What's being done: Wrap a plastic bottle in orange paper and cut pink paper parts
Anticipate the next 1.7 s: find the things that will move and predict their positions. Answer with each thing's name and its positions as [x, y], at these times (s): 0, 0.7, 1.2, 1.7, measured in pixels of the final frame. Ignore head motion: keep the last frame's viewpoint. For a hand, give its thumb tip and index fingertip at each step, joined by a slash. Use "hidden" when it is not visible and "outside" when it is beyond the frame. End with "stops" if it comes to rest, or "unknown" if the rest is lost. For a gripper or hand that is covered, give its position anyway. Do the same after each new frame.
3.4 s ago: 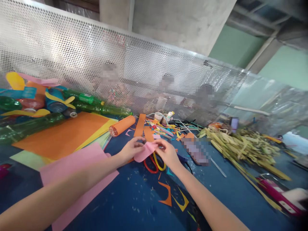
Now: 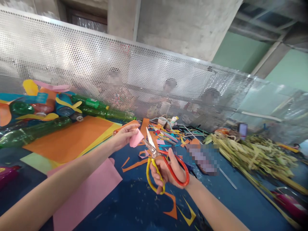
left hand: [139, 132]/[140, 126] [141, 134]/[139, 137] [141, 135]/[141, 128] [139, 140]/[143, 131]

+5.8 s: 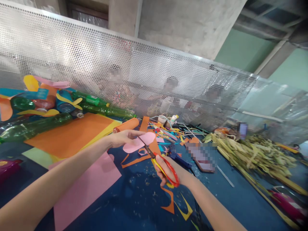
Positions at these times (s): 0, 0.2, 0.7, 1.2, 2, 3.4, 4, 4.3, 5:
small rounded pink paper cutout: [139, 142] [140, 143] [139, 143] [137, 141] [146, 153] [145, 157] [145, 156] [147, 151] [148, 150]
left hand: [140, 146]/[148, 135] [140, 147]/[149, 135] [139, 146]/[148, 135] [139, 144]/[145, 132] [149, 157]/[153, 140] [143, 151]/[141, 152] [137, 144]/[135, 149] [139, 145]/[138, 146] [140, 152]/[143, 147]
right hand: [154, 158]/[161, 174] [154, 158]/[162, 174] [153, 157]/[160, 172] [152, 160]/[163, 168] [158, 145]/[155, 148] [149, 156]/[151, 159] [150, 156]/[151, 158] [152, 152]/[151, 152] [156, 149]/[158, 143]

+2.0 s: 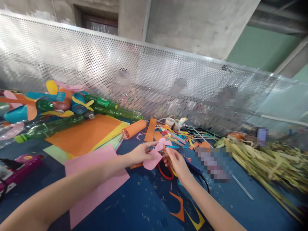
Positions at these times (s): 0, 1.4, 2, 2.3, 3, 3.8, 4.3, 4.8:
small rounded pink paper cutout: [154, 155] [154, 160] [153, 158] [155, 153] [157, 153] [156, 155] [150, 161] [154, 156]
left hand: [158, 159]/[161, 142] [151, 153]/[150, 154] [145, 145]/[143, 151] [148, 147]/[146, 148] [148, 154]/[151, 149] [149, 152]/[147, 146] [150, 154]/[149, 149] [152, 153]/[152, 151]
right hand: [167, 148]/[163, 151] [158, 159]/[159, 162] [158, 158]/[159, 160] [160, 155]/[159, 155] [165, 151]/[166, 146] [167, 151]/[165, 150] [156, 160]/[157, 161] [158, 158]/[159, 154]

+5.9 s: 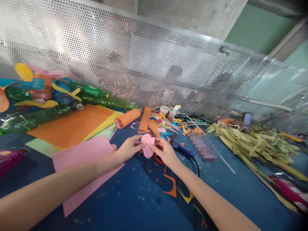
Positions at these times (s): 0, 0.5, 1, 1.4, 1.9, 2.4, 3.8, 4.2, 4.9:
small rounded pink paper cutout: [148, 145] [166, 123] stops
large pink paper sheet: [86, 172] [86, 172] [86, 172] [85, 167] [115, 162] [126, 158] [128, 160] stops
left hand: [148, 144]/[147, 137] [147, 143]/[149, 142] [147, 141]/[149, 144] [138, 131]/[144, 139] [142, 130]/[143, 136] [120, 182]/[125, 171] [114, 168]/[118, 160] [115, 167]/[118, 161] [114, 167]/[118, 167]
right hand: [151, 146]/[151, 143] [170, 123]/[170, 118] [165, 115]/[165, 114] [109, 174]/[115, 171] [120, 181]/[122, 178] [138, 175]/[136, 177] [146, 166]/[147, 161] [145, 165]/[147, 165] [144, 165]/[147, 167]

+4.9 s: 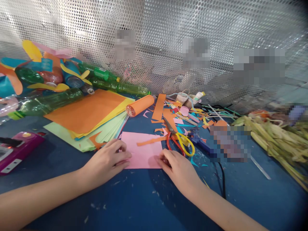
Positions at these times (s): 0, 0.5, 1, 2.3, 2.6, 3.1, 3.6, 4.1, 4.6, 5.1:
left hand: [127, 159]/[131, 158] [128, 170]/[139, 171] [129, 171]/[141, 172] [130, 172]/[141, 173] [130, 172]/[142, 174] [130, 173]/[141, 173] [128, 173]/[140, 174] [121, 168]/[119, 177] [116, 166]/[116, 176] [121, 169]/[124, 173]
right hand: [159, 159]/[163, 162] [160, 160]/[162, 162] [164, 161]/[162, 153] [164, 162]/[162, 160] [164, 162]/[161, 159] [149, 184]/[142, 174] [154, 180]/[150, 178] [169, 180]/[167, 182] [172, 182]/[170, 185] [149, 186]/[140, 173]

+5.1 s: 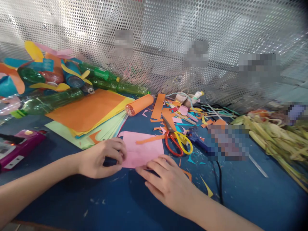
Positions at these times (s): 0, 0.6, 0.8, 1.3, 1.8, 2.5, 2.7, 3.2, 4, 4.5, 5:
large pink paper sheet: [142, 151] [142, 151] [142, 151] [141, 152] [144, 154] [153, 149] [149, 157] [151, 154] [156, 145] [159, 123] [153, 115]
left hand: [120, 165]/[123, 169] [126, 168]/[130, 173] [123, 166]/[118, 174] [121, 161]/[112, 172] [124, 147]/[135, 137] [149, 129]/[156, 122] [146, 137]/[153, 130] [145, 137]/[151, 131] [145, 124]/[148, 123] [150, 124]/[152, 125] [145, 118]/[147, 116]
right hand: [147, 181]/[139, 170] [146, 182]/[145, 173] [157, 176]/[157, 175] [167, 173]/[170, 181] [156, 169]/[151, 158] [182, 133]/[177, 139] [173, 141]/[172, 139] [172, 139]/[169, 134] [177, 137]/[178, 137] [188, 130]/[184, 133] [179, 140]/[181, 142]

